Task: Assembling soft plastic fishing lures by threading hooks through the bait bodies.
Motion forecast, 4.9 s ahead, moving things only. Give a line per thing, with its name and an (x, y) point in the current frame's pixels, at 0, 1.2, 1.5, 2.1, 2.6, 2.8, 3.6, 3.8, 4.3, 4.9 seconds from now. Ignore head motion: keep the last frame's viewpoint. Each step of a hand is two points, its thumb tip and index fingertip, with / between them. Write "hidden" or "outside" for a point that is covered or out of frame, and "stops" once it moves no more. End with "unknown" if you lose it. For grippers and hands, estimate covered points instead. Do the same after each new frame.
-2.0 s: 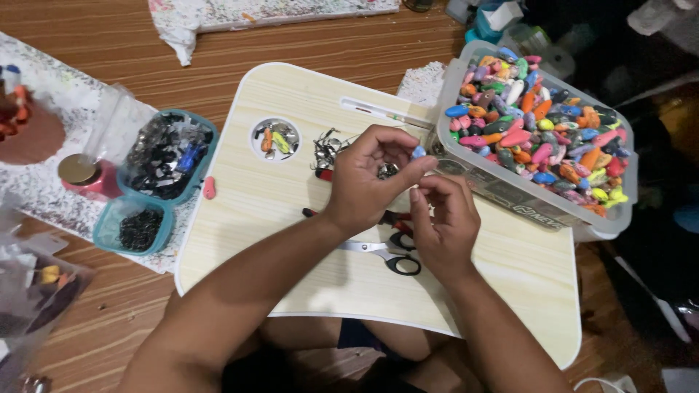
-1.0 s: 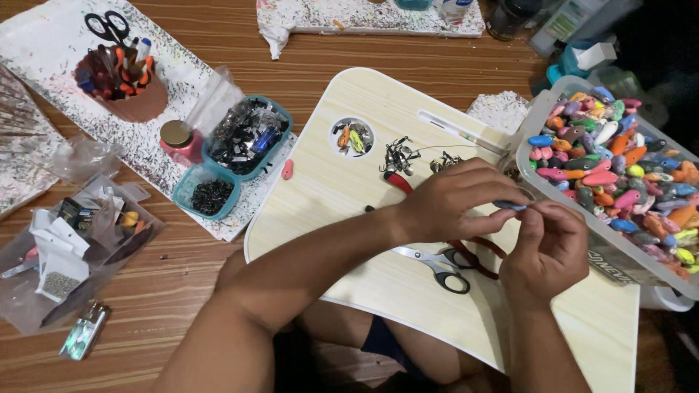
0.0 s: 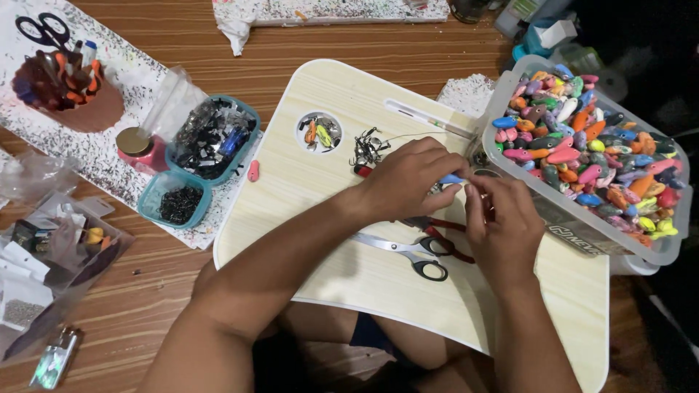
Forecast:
blue soft plastic lure: (450, 180) (478, 181) (477, 182) (471, 180) (476, 183) (491, 173) (504, 172) (504, 172) (498, 176) (498, 178)
left hand: (459, 185)/(463, 172) (479, 193)/(488, 183) (476, 194)/(484, 188) (474, 194)/(476, 187) (482, 190)/(495, 176) (480, 189)/(500, 139) (479, 166)/(494, 155) (479, 171)/(491, 170) (474, 168)/(483, 167) (481, 173)/(486, 173)
right hand: (470, 184)/(473, 177) (513, 194)/(504, 192) (523, 191)/(506, 200) (525, 196)/(510, 201) (486, 194)/(484, 179) (502, 183)/(504, 174) stops

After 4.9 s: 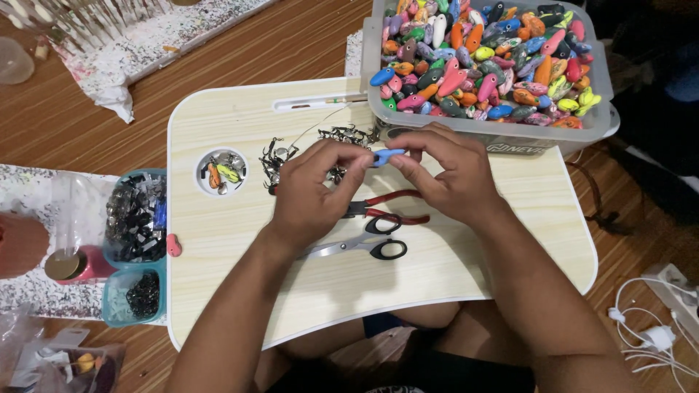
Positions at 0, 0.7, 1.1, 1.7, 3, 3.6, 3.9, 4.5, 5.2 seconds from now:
blue soft plastic lure: (386, 156) (384, 155) (385, 155) (383, 152) (377, 178) (377, 174) (382, 164) (385, 169) (379, 174)
left hand: (366, 160)/(371, 158) (363, 155)/(360, 158) (367, 162)/(373, 148) (359, 156)/(365, 151) (373, 166)/(377, 160) (370, 162)/(373, 161) (383, 170)/(379, 157) (379, 162)/(378, 157) (377, 164)/(377, 164)
right hand: (393, 156)/(391, 147) (391, 157)/(388, 145) (392, 157)/(391, 144) (409, 146)/(406, 143) (387, 163)/(385, 161) (391, 160)/(390, 160) stops

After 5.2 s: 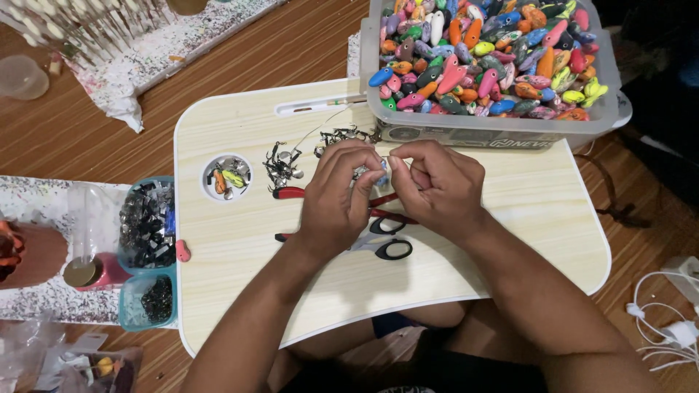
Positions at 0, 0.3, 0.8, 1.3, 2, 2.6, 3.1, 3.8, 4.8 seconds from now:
blue soft plastic lure: (382, 176) (379, 175) (379, 177) (344, 145) (369, 158) (369, 163) (368, 164) (364, 158) (370, 161)
left hand: (379, 166)/(379, 166) (374, 165)/(376, 161) (376, 172)/(361, 159) (336, 140)/(320, 132) (365, 161)/(373, 142) (361, 160)/(361, 151) (358, 158)/(360, 157) (354, 145)/(364, 137) (357, 152)/(356, 134)
right hand: (396, 156)/(393, 156) (395, 153)/(396, 151) (385, 161)/(378, 156) (388, 178)/(383, 171) (392, 161)/(389, 154) (385, 169)/(384, 152) (385, 171)/(384, 153) (389, 176)/(385, 145) (376, 176)/(386, 153)

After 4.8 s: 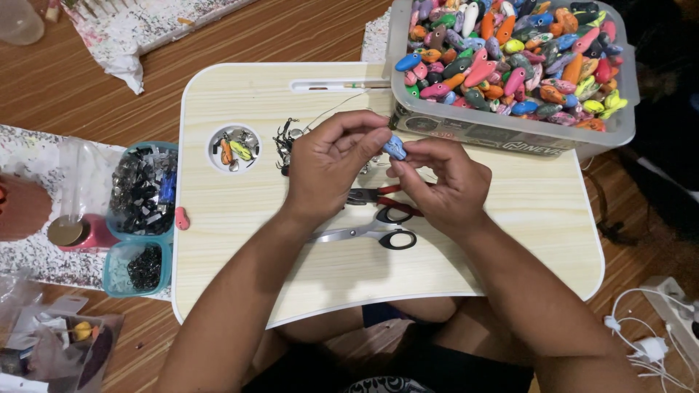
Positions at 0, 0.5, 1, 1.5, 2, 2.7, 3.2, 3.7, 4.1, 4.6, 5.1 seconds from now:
blue soft plastic lure: (394, 147) (394, 150) (381, 124) (391, 129) (394, 133) (401, 135) (394, 145) (393, 151) (396, 149) (394, 148) (393, 144)
left hand: (385, 135)/(385, 117) (385, 138)/(386, 121) (386, 139)/(373, 100) (395, 151)/(390, 100) (402, 152)/(395, 109) (400, 155)/(396, 113) (394, 150)/(389, 128) (389, 159)/(396, 141) (393, 160)/(401, 134) (390, 161)/(398, 137) (389, 152)/(395, 124)
right hand: (397, 163)/(410, 141) (395, 170)/(412, 153) (407, 148)/(405, 138) (408, 146)/(403, 139) (409, 143)/(402, 143) (419, 144)/(414, 144) (411, 159)/(410, 139) (409, 165)/(414, 141) stops

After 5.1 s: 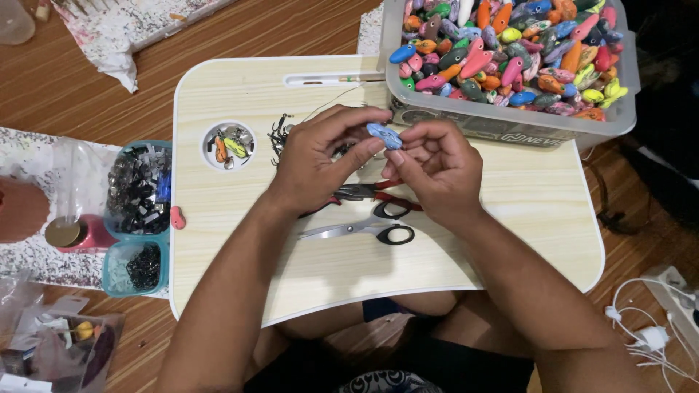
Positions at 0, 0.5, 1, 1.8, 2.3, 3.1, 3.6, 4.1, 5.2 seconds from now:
blue soft plastic lure: (384, 135) (386, 139) (384, 139) (381, 129) (356, 118) (368, 131) (375, 148) (380, 152) (380, 151)
red-handled needle-nose pliers: (377, 191) (377, 191) (377, 191) (377, 191) (380, 192) (449, 153) (432, 164) (430, 168) (429, 169)
left hand: (380, 144)/(385, 115) (374, 132)/(383, 108) (370, 130)/(381, 108) (369, 122)/(373, 102) (376, 139)/(357, 89) (380, 151)/(380, 112) (381, 168)/(386, 142) (390, 174)/(385, 149) (388, 173)/(386, 152)
right hand: (398, 154)/(408, 132) (386, 167)/(408, 149) (386, 167)/(408, 150) (388, 158)/(408, 123) (397, 216)/(398, 182) (444, 171)/(440, 160) (444, 176)/(423, 156) (441, 179)/(421, 163) (427, 175)/(433, 170)

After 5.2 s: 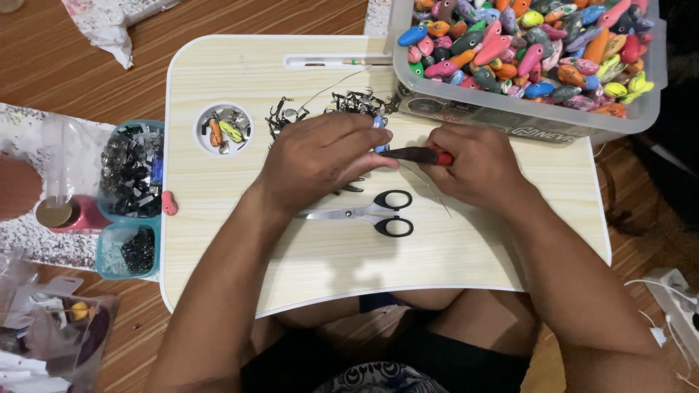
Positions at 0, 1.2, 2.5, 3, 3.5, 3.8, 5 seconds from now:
blue soft plastic lure: (380, 135) (360, 95) (395, 131) (395, 129) (394, 131) (395, 129) (398, 125)
red-handled needle-nose pliers: (431, 156) (395, 166) (377, 164) stops
left hand: (387, 159)/(386, 137) (356, 105)/(360, 65) (383, 137)/(391, 120) (377, 123)/(392, 103) (378, 124)/(394, 104) (381, 129)/(390, 109) (381, 122)/(383, 106)
right hand: (429, 163)/(436, 158) (408, 183)/(403, 156) (403, 144)/(411, 122) (393, 156)/(417, 136) (389, 159)/(415, 138) (401, 148)/(419, 126) (396, 146)/(408, 110)

